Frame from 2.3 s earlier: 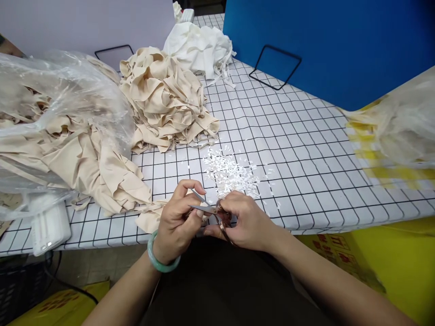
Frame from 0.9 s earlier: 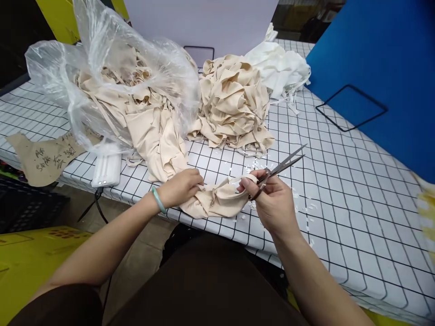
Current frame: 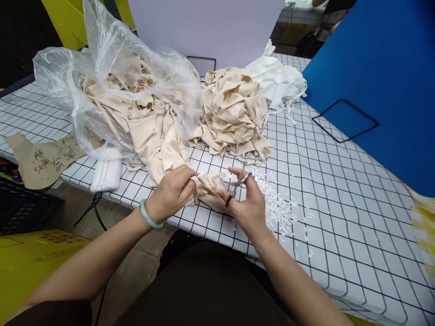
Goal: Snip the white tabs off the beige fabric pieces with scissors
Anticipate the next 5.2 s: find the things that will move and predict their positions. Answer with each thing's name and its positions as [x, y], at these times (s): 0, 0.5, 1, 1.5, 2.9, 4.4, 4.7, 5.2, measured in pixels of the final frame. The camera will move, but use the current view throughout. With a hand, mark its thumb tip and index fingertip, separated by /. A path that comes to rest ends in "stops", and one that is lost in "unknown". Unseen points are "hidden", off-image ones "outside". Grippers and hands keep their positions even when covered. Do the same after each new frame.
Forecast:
metal scissors: [239, 183] [236, 172] [218, 169] [246, 192] [252, 219] [215, 205] [269, 82] [246, 143]
beige fabric piece: [209, 191] [205, 188] [212, 196] [217, 190] [219, 187] [207, 195] [241, 105] [232, 97]
left hand: [195, 177]/[200, 181] [196, 203]/[195, 206] [222, 213]/[227, 224] unknown
right hand: [214, 189]/[226, 173] [217, 187]/[221, 179] [206, 180]/[207, 173] [223, 209]/[227, 194] [240, 232]/[264, 237] [220, 211]/[220, 205] [245, 100]/[249, 98] [243, 158]/[240, 154]

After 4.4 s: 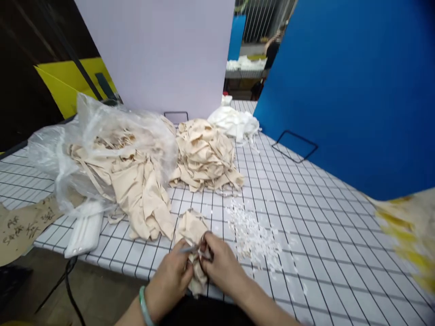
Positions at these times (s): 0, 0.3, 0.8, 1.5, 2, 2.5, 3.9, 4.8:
metal scissors: [198, 251] [217, 142] [217, 183] [170, 190] [221, 244] [234, 237] [233, 258] [237, 263]
beige fabric piece: [192, 240] [203, 158] [198, 149] hidden hidden hidden hidden hidden
beige fabric piece: hidden hidden [146, 206] [149, 202] [175, 238] [188, 240] [189, 247] [199, 248]
left hand: [190, 257]/[199, 247] [194, 151]/[200, 146] [223, 184]/[227, 176] [161, 209]/[162, 201] [155, 211]/[168, 200] [184, 208]/[179, 213] [218, 244]/[226, 259] [225, 250]/[230, 266]
right hand: [204, 257]/[203, 251] [203, 155]/[206, 153] [216, 198]/[215, 193] [166, 198]/[172, 192] [203, 256]/[210, 247] [218, 241]/[227, 234] [224, 276]/[237, 274] [227, 280]/[249, 287]

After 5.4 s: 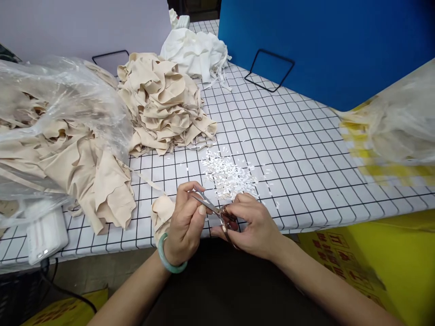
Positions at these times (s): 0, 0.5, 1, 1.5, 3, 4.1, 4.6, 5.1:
metal scissors: [219, 212] [235, 212] [223, 196] [178, 202] [173, 198] [200, 206] [206, 207] [243, 198]
beige fabric piece: [166, 216] [178, 216] [170, 224] [162, 226] [153, 231] [163, 212] [166, 213] [182, 215]
left hand: [203, 206]/[211, 219] [223, 203]/[229, 214] [143, 218]/[151, 226] [158, 193]/[160, 199] [135, 192]/[154, 201] [178, 204]/[190, 212] [188, 205]/[197, 217] [182, 199]/[187, 210]
right hand: [212, 227]/[234, 230] [227, 219]/[247, 228] [209, 207]/[215, 195] [171, 214]/[174, 198] [152, 219]/[163, 210] [183, 228]/[210, 220] [192, 223]/[218, 221] [219, 204]/[232, 198]

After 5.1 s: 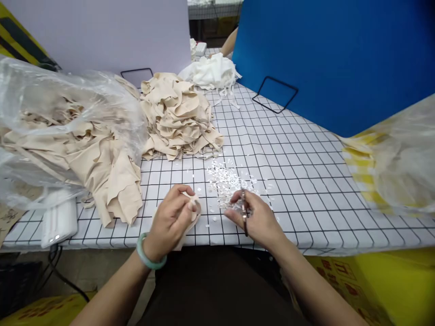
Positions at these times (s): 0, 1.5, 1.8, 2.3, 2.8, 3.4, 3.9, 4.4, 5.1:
metal scissors: [244, 207] [156, 144] [166, 180] [192, 185] [209, 169] [177, 195] [163, 165] [187, 196] [199, 219]
beige fabric piece: [186, 216] [137, 97] hidden hidden hidden hidden hidden hidden hidden
beige fabric piece: hidden [111, 182] [139, 211] [156, 218] [151, 207] [151, 219] [154, 216] [163, 226] [165, 221]
left hand: [188, 201]/[192, 212] [117, 161]/[116, 162] [168, 208]/[172, 205] [164, 181]/[174, 180] [158, 206]/[163, 211] [147, 210]/[161, 217] [135, 225]/[150, 232] [148, 203]/[164, 212] [174, 214]/[187, 229]
right hand: [221, 210]/[233, 206] [135, 153]/[150, 147] [147, 194]/[159, 188] [172, 196]/[182, 188] [178, 186]/[187, 181] [160, 210]/[166, 199] [145, 188]/[159, 182] [165, 212]/[174, 205] [184, 239]/[201, 230]

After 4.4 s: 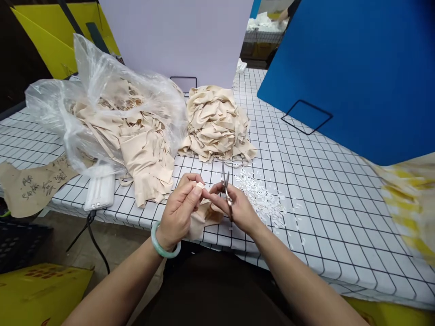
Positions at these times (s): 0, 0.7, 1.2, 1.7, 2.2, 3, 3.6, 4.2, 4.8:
metal scissors: [226, 191] [233, 215] [235, 222] [239, 223] [252, 225] [247, 209] [209, 174] [231, 209] [232, 212]
beige fabric piece: [204, 212] [203, 210] [200, 207] [200, 207] [200, 210] [201, 218] [194, 211] [209, 218] [197, 221]
left hand: [200, 187]/[210, 199] [218, 203]/[226, 220] [225, 209]/[227, 227] [228, 214]/[236, 229] [249, 213]/[251, 229] [207, 180]/[207, 184] [203, 183]/[209, 195] [215, 197]/[223, 210] [221, 204]/[230, 216]
right hand: [205, 201]/[210, 197] [220, 230]/[233, 228] [222, 234]/[246, 240] [225, 233]/[251, 242] [240, 228]/[264, 244] [225, 207]/[233, 203] [192, 186]/[195, 182] [217, 221]/[236, 225] [218, 224]/[239, 230]

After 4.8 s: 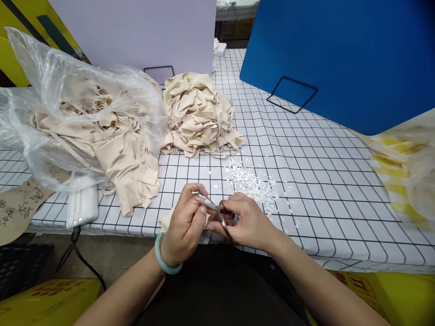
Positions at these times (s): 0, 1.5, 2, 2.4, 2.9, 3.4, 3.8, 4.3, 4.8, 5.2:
metal scissors: [219, 209] [211, 74] [235, 177] [228, 182] [211, 196] [215, 193] [220, 186] [198, 181] [214, 175] [217, 186]
beige fabric piece: [187, 223] [193, 115] [193, 113] [193, 113] hidden hidden hidden hidden hidden hidden
beige fabric piece: hidden hidden [128, 167] [126, 175] [173, 206] [180, 205] [188, 201] [176, 198] [171, 196] [184, 203]
left hand: [204, 204]/[214, 215] [180, 100]/[184, 90] [234, 168]/[239, 167] [163, 176]/[166, 178] [153, 169]/[165, 168] [159, 167]/[171, 163] [167, 186]/[173, 181] [174, 199]/[170, 200] [186, 200]/[199, 208] [184, 200]/[197, 210]
right hand: [205, 225]/[228, 227] [201, 95]/[206, 95] [224, 180]/[227, 183] [210, 183]/[221, 179] [194, 201]/[207, 192] [199, 197]/[209, 188] [207, 191]/[217, 183] [185, 188]/[192, 179] [193, 189]/[204, 179] [192, 200]/[204, 194]

